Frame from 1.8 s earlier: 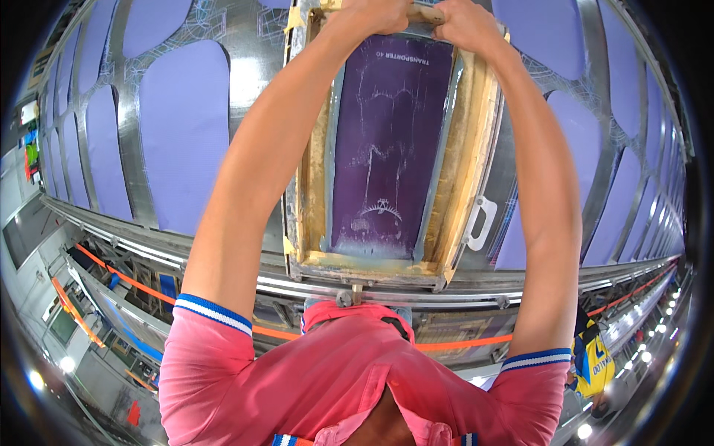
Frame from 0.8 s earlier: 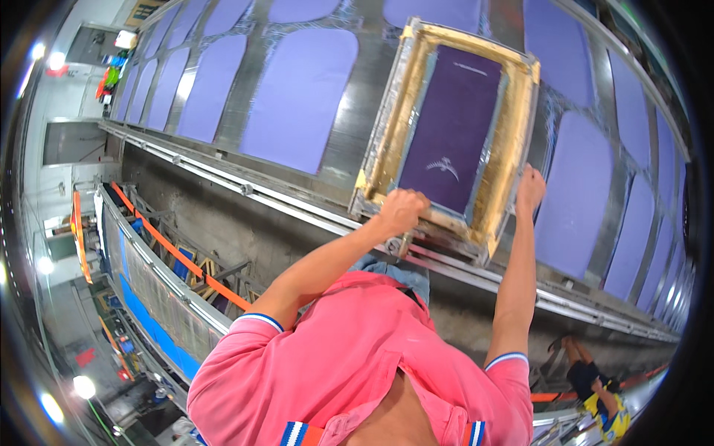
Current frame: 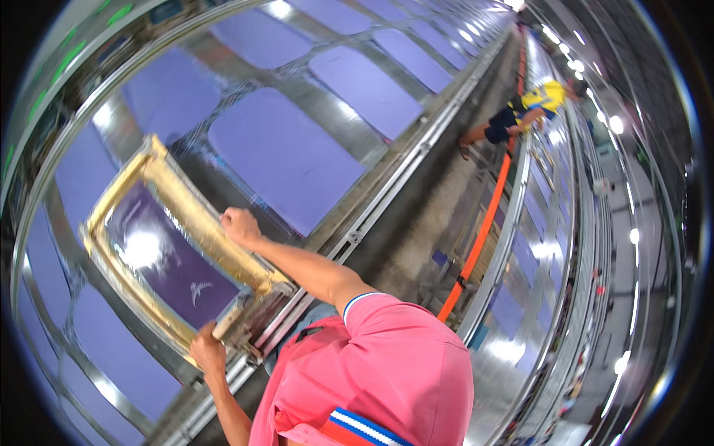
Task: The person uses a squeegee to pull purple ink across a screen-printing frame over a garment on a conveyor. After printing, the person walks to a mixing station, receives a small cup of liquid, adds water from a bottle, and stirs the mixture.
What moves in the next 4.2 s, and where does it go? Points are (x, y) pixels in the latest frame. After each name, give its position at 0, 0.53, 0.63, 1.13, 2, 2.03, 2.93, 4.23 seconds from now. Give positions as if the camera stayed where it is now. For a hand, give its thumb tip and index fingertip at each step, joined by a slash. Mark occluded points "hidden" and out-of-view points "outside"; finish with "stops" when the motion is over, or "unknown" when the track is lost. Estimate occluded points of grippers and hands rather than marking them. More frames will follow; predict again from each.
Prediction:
wooden-handled squeegee: (228, 319) (227, 312) (213, 302) (146, 219) (167, 234) (178, 249) (137, 185) (139, 188)
left hand: (211, 338)/(213, 323) (215, 331)/(215, 318) (203, 321)/(203, 307) (144, 234)/(140, 226) (159, 247)/(161, 246) (167, 259)/(170, 257) (129, 201)/(131, 197) (131, 205)/(133, 202)
right hand: (224, 215)/(226, 218) (223, 214)/(226, 218) (225, 214)/(228, 219) (236, 221)/(235, 219) (176, 225)/(176, 225) (184, 236)/(184, 236) (149, 185)/(147, 181) (153, 189)/(149, 185)

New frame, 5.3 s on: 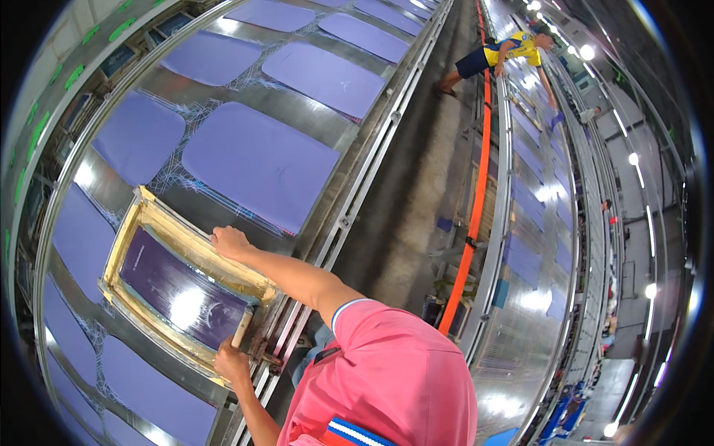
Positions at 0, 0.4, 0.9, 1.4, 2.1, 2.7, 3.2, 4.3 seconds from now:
wooden screen-printing frame with purple mesh: (184, 288) (165, 314) (154, 374) (154, 380) (159, 381) stops
wooden-handled squeegee: (240, 331) (226, 352) (209, 406) (208, 413) (206, 415) (178, 400) (111, 347) (187, 408)
left hand: (231, 349)/(231, 339) (223, 372)/(217, 361) (207, 419)/(204, 411) (205, 427)/(202, 418) (204, 429)/(200, 419) (185, 415)/(173, 404) (112, 357)/(111, 347) (185, 416)/(185, 409)
right hand: (208, 240)/(214, 237) (181, 262)/(187, 264) (165, 332)/(171, 331) (166, 343)/(172, 340) (169, 342)/(174, 341) (177, 345)/(183, 345) (117, 347)/(109, 332) (187, 400)/(187, 399)

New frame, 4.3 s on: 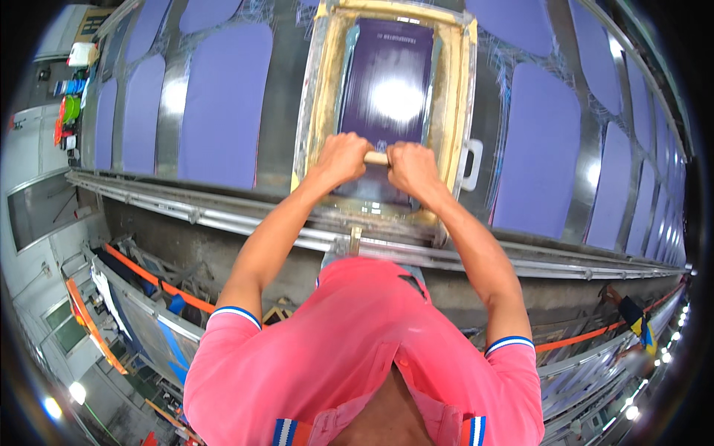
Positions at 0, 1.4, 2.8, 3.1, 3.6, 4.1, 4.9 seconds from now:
wooden screen-printing frame with purple mesh: (385, 114) (385, 114) (389, 115) (378, 114) (355, 94) (358, 121) (355, 123)
wooden-handled squeegee: (377, 158) (390, 90) (392, 203) (389, 208) (358, 232) (359, 256) outside
left hand: (356, 156)/(367, 153) (370, 90)/(380, 87) (370, 206)/(373, 200) (362, 213)/(365, 205) (339, 235)/(335, 229) (329, 252)/(327, 247) outside
right hand: (399, 160)/(396, 158) (411, 95)/(408, 94) (485, 131)/(485, 131) (496, 129)/(494, 128) (509, 133)/(507, 132) (494, 150)/(487, 147) outside

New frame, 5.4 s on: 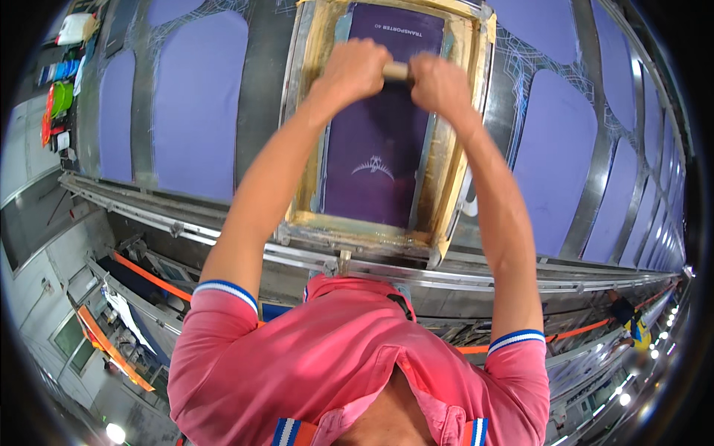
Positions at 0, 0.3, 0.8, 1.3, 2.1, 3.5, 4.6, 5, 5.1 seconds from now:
wooden screen-printing frame with purple mesh: (385, 120) (385, 120) (385, 120) (385, 120) (385, 120) (365, 105) (264, 86) (225, 102) (225, 102)
wooden-handled squeegee: (396, 71) (362, 219) (410, 10) (395, 82) (412, 5) (358, 225) (232, 170) (234, 28) (238, 9)
left hand: (371, 70)/(382, 69) (345, 211)/(356, 205) (384, 14)/(396, 13) (367, 82)/(383, 79) (386, 9)/(397, 7) (335, 223)/(345, 212) (223, 168)/(221, 167) (218, 33)/(226, 30) (220, 14)/(229, 10)
right hand: (422, 79)/(419, 76) (387, 218)/(385, 215) (434, 20)/(429, 17) (423, 89)/(418, 86) (437, 17)/(430, 12) (495, 134)/(492, 132) (347, 99)/(353, 98) (279, 49)/(296, 36) (238, 9)/outside

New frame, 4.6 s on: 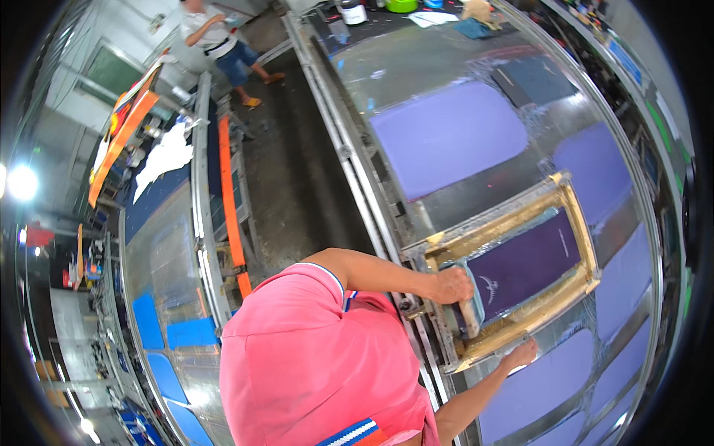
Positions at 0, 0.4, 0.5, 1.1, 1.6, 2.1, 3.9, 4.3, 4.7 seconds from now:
wooden screen-printing frame with purple mesh: (513, 273) (510, 268) (510, 268) (510, 268) (510, 268) (510, 268) (510, 268) (510, 268) (520, 243)
wooden-handled squeegee: (466, 306) (561, 247) (573, 240) (523, 270) (504, 281) (580, 231) (456, 304) (452, 305) (448, 287)
left hand: (462, 295)/(461, 292) (555, 234)/(557, 236) (567, 226)/(569, 229) (518, 255)/(519, 258) (497, 266)/(500, 270) (573, 219)/(573, 218) (450, 291)/(454, 292) (446, 288)/(455, 294) (438, 264)/(451, 272)
right hand: (533, 340)/(530, 338) (566, 308)/(573, 309) (588, 272)/(595, 271) (529, 282)/(529, 281) (510, 295)/(509, 293) (580, 245)/(581, 241) (462, 315)/(464, 314) (527, 330)/(528, 336) (534, 317)/(528, 320)

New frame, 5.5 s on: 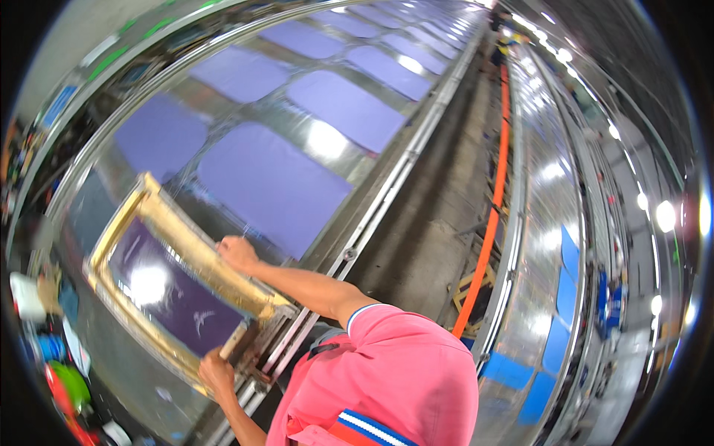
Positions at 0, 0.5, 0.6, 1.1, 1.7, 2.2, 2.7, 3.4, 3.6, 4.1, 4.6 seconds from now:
wooden screen-printing frame with purple mesh: (178, 288) (184, 302) (184, 299) (176, 294) stops
wooden-handled squeegee: (232, 343) (247, 351) (251, 351) (145, 243) (160, 260) (218, 328) (131, 221) (228, 337) (176, 286) (140, 235) (232, 335)
left hand: (221, 362)/(220, 350) (239, 364)/(235, 354) (239, 362)/(235, 352) (137, 257)/(139, 255) (152, 274)/(154, 270) (211, 342)/(212, 338) (121, 233)/(122, 233) (219, 350)/(220, 346) (169, 301)/(171, 296) (126, 239)/(127, 238) (219, 344)/(220, 341)
right hand: (218, 247)/(225, 251) (225, 235)/(238, 239) (228, 234)/(241, 240) (178, 222)/(179, 204) (168, 252)/(166, 251) (225, 316)/(224, 316) (139, 216)/(138, 215) (236, 325)/(232, 324) (184, 276)/(183, 277) (145, 224)/(144, 221) (235, 327)/(231, 322)

